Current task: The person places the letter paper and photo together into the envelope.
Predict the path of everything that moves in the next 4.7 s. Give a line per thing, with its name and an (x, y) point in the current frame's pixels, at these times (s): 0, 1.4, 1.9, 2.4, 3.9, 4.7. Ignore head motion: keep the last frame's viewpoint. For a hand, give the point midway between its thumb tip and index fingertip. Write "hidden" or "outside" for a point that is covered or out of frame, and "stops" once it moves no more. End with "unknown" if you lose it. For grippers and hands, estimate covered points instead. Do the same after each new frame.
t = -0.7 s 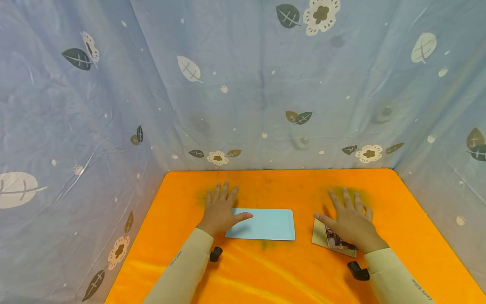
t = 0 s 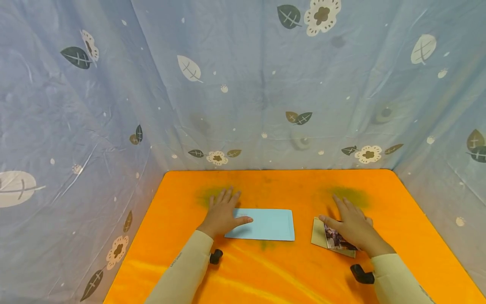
dark printed photo: (340, 238) hidden hidden (349, 237) (339, 228) (328, 228)
left hand: (247, 206) (254, 225) stops

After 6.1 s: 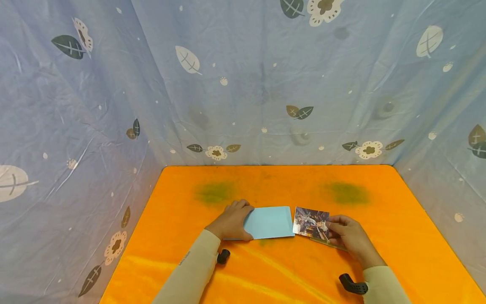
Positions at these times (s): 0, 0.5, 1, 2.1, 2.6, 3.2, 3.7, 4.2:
dark printed photo: (311, 224) (308, 227) (306, 228) (299, 226) (296, 226) (291, 226) stops
right hand: (329, 223) (326, 225) (322, 225) (317, 224) (314, 223) (310, 223) (309, 223) (305, 223)

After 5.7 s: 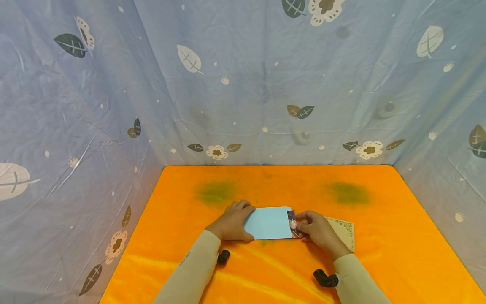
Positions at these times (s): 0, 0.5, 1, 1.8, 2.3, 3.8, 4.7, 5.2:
right hand: (298, 223) (298, 220) (298, 218) (298, 226) (299, 224) (295, 228) (295, 228) (313, 214)

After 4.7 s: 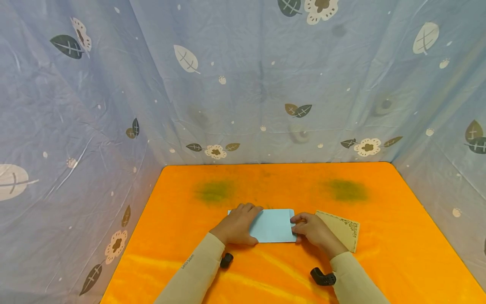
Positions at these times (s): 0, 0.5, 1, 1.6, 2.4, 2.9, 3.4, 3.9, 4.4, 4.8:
folded tan letter paper: (337, 231) (337, 231) (337, 231) (337, 231) (332, 232) (331, 232) (332, 229) (333, 222) (327, 216) (320, 216)
right hand: (293, 226) (312, 212) (338, 205) (351, 210) (353, 226) (347, 234) (351, 228) (355, 223) (351, 221) (343, 222)

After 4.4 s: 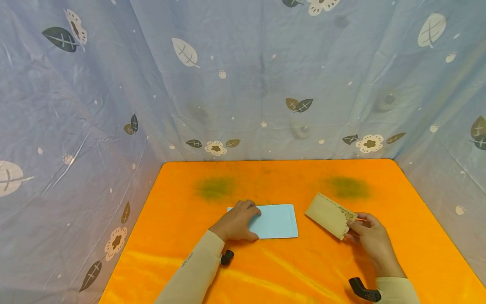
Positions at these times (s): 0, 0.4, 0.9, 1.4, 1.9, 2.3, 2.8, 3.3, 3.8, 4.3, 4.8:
folded tan letter paper: (330, 216) (323, 216) (317, 215) (311, 214) (309, 217) (307, 221) (308, 222) (305, 225) (303, 224) (300, 223) (299, 222)
right hand: (353, 219) (345, 220) (338, 220) (332, 220) (327, 222) (324, 225) (323, 224) (322, 226) (322, 223) (322, 218) (324, 228)

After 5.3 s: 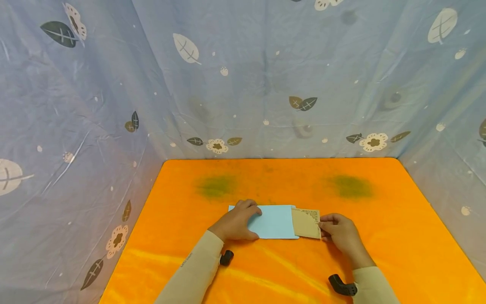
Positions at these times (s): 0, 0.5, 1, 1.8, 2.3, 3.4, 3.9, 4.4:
right hand: (322, 223) (316, 221) (311, 223) (304, 223) (304, 222) (297, 223) (294, 223) unknown

